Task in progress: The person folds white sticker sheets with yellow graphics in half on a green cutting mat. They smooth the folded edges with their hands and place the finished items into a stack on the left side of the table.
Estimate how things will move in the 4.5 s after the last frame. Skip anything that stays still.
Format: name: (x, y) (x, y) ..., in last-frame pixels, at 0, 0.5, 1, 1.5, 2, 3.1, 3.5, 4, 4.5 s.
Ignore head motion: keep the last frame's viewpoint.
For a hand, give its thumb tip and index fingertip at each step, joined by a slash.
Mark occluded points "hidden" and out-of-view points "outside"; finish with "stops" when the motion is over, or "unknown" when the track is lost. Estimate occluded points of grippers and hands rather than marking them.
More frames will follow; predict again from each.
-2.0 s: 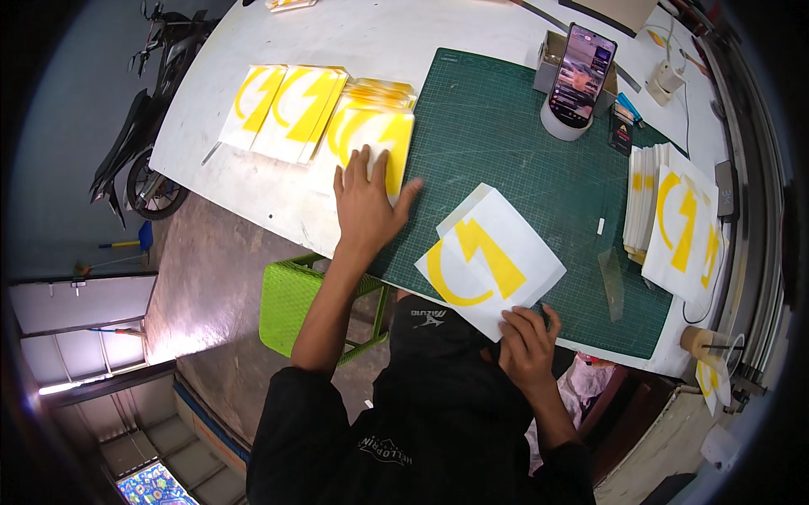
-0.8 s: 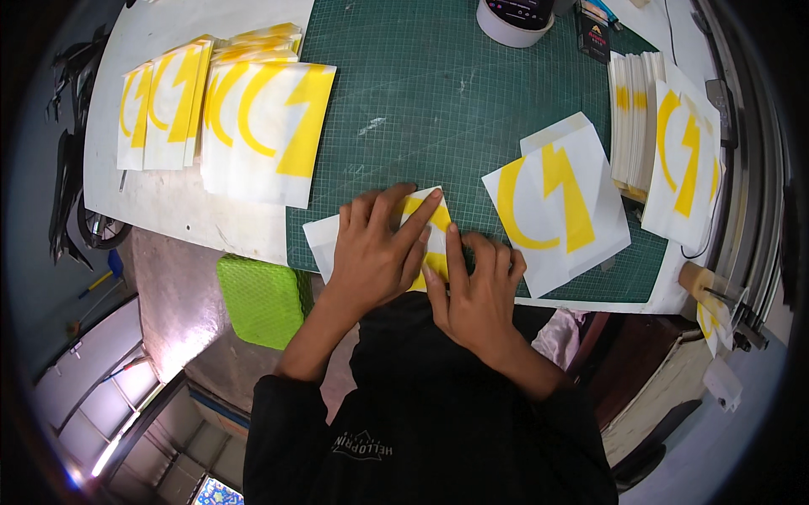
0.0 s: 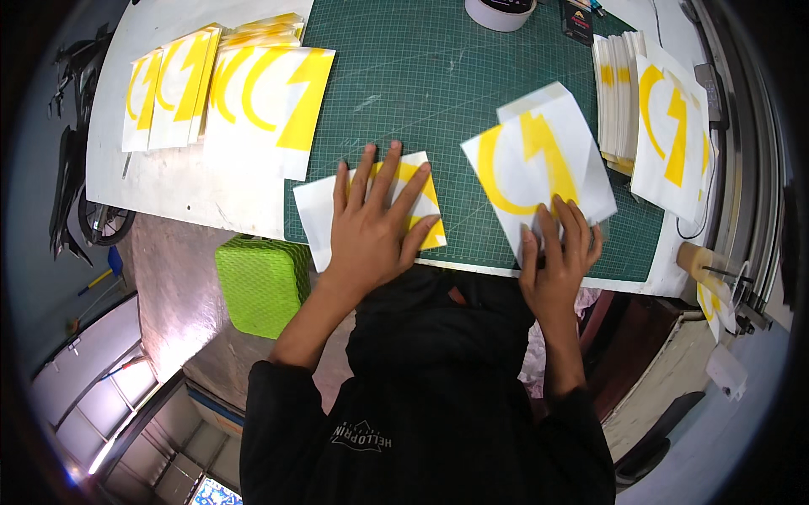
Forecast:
folded white sheet with yellow logo: (372, 208) (364, 206) (362, 206) (360, 206) (360, 205) (360, 206) (356, 209) (284, 110) (271, 101)
white sheet with yellow logo and flaps: (538, 170) (505, 142) stops
clear plastic ruler: (603, 230) (591, 203) (522, 225) (447, 167) (434, 221) (547, 184) (578, 212) (621, 217) (621, 217)
right hand: (529, 233)/(541, 209) (589, 215)/(613, 216) (544, 242)/(543, 215) (499, 174)/(468, 150) (506, 226)/(469, 207) (567, 206)/(568, 175) (567, 233)/(590, 212) (530, 257)/(542, 239) (507, 266)/(516, 251)

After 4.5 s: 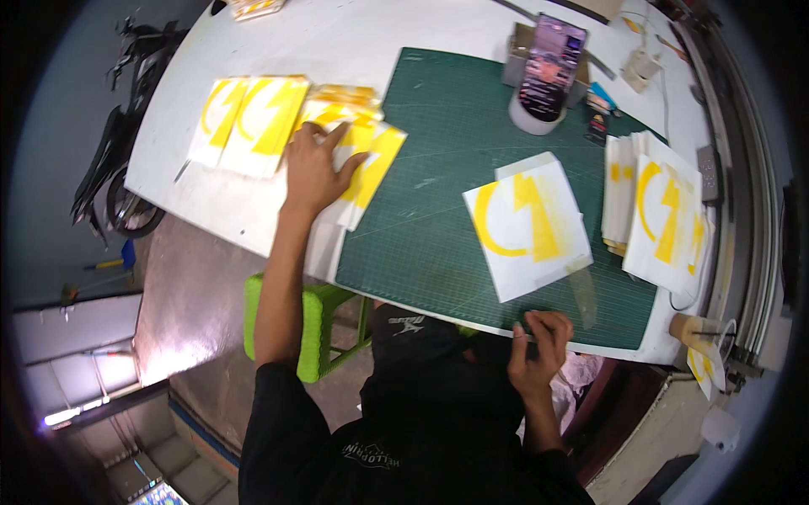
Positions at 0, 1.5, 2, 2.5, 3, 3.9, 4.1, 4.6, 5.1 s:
folded white sheet with yellow logo: (344, 162) (317, 157) stops
white sheet with yellow logo and flaps: (528, 227) (494, 254) (495, 265) (499, 277) (507, 277) (505, 317) (503, 309) (504, 294) (515, 303)
left hand: (361, 157)/(344, 124) (462, 257)/(453, 224) (473, 285)/(455, 248) (484, 304)/(463, 268) (467, 279)/(441, 242) (452, 274)/(451, 273) (438, 272)/(445, 267) (432, 285)/(409, 243) (460, 296)/(466, 277)
right hand: (518, 331)/(527, 318) (582, 307)/(599, 296) (528, 282)/(551, 283) (531, 295)/(553, 293) (535, 306)/(541, 291) (570, 364)/(533, 312) (577, 367)/(529, 308) (565, 361)/(525, 295) (571, 350)/(527, 286)

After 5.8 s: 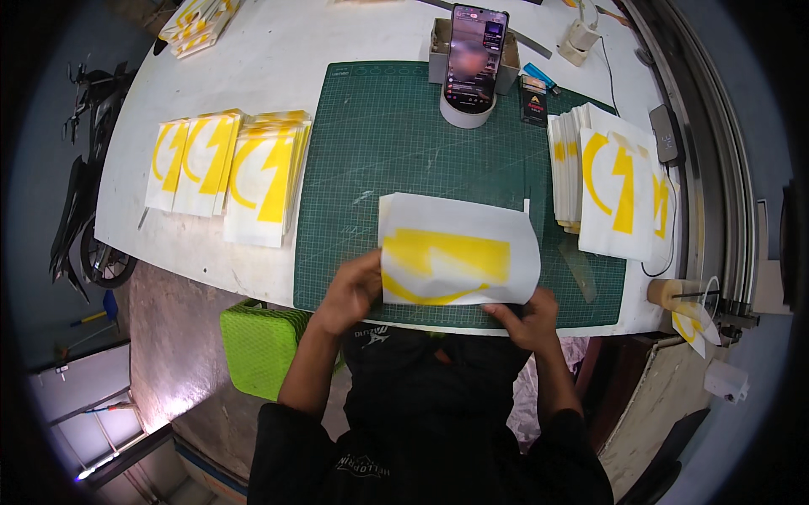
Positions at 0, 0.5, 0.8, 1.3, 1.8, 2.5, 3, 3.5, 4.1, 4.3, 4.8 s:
white sheet with yellow logo and flaps: (458, 250) (459, 237) (456, 232) (444, 238) (441, 241) (444, 243) (440, 243) (440, 245) (444, 239) (455, 264) (451, 254)
left hand: (379, 297)/(408, 247) (408, 274)/(410, 262) (409, 260)/(402, 245) (398, 269)/(382, 243) (393, 272)/(375, 260) (428, 323)/(413, 287) (422, 324)/(408, 290) (394, 319)/(385, 291) (458, 324)/(453, 288) (456, 338)/(454, 305) (433, 321)/(450, 294)
right hand: (485, 312)/(494, 284) (490, 279)/(497, 264) (486, 268)/(494, 253) (482, 276)/(501, 264) (485, 275)/(505, 267) (452, 322)/(464, 288) (459, 319)/(474, 286) (481, 312)/(492, 284) (528, 295)/(547, 264) (542, 266)/(542, 227) (541, 181)/(504, 176)

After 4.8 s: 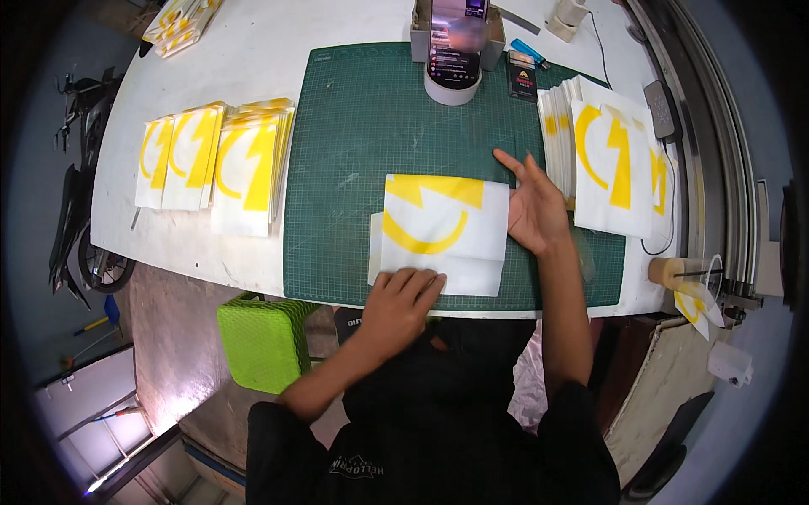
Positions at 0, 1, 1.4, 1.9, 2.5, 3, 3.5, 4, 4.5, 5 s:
white sheet with yellow logo and flaps: (442, 235) (446, 235) (447, 236) (444, 238) (442, 232) (443, 241) (439, 231) (441, 221) (441, 219) (445, 234)
left hand: (427, 305)/(443, 277) (420, 300)/(435, 216) (421, 301)/(431, 212) (440, 285)/(440, 204) (467, 269)/(457, 206) (446, 294)/(466, 244) (454, 287)/(477, 235) (455, 274)/(469, 224) (463, 269)/(472, 220) (461, 289)/(465, 248)
right hand: (533, 157)/(495, 153) (459, 297)/(464, 218) (459, 298)/(469, 223) (460, 330)/(473, 278) (440, 348)/(461, 307) (457, 347)/(478, 307) (450, 340)/(472, 294) (442, 321)/(467, 275) (455, 318)/(475, 274) (443, 244)/(459, 189)

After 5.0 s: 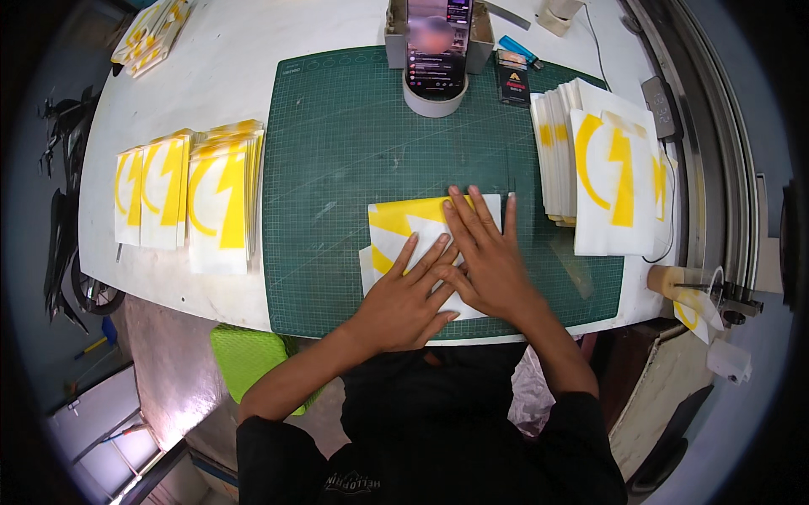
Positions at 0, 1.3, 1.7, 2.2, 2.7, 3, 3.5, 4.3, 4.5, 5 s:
white sheet with yellow logo and flaps: (434, 259) (443, 278) (445, 278) (445, 279) (446, 274) (442, 275) (439, 276) (443, 287) (439, 274) (439, 275)
left hand: (453, 315)/(456, 272) (446, 303)/(434, 245) (441, 304)/(428, 250) (442, 301)/(428, 249) (455, 266)/(443, 215) (439, 268)/(427, 218) (393, 262)/(378, 220) (424, 323)/(430, 294) (418, 323)/(424, 294) (424, 339)/(422, 303)

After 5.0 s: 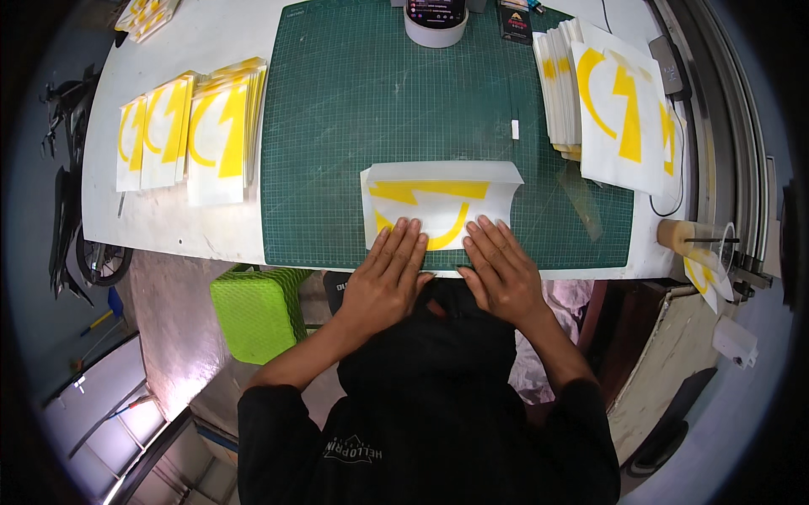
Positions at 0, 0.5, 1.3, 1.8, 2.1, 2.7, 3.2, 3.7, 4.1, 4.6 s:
left hand: (424, 276)/(421, 235) (424, 277)/(420, 236) (431, 281)/(419, 237) (442, 281)/(421, 237) (442, 271)/(430, 232) (460, 282)/(436, 229) (476, 292)/(454, 237) (445, 275)/(448, 238) (434, 253)/(430, 209) (441, 246)/(407, 169)
right hand: (463, 270)/(468, 240) (461, 271)/(467, 240) (461, 270)/(467, 240) (459, 270)/(467, 241) (447, 264)/(443, 232) (497, 249)/(504, 223) (442, 190)/(444, 182) (438, 177)/(446, 173) (442, 174)/(445, 171) (445, 177)/(449, 172)

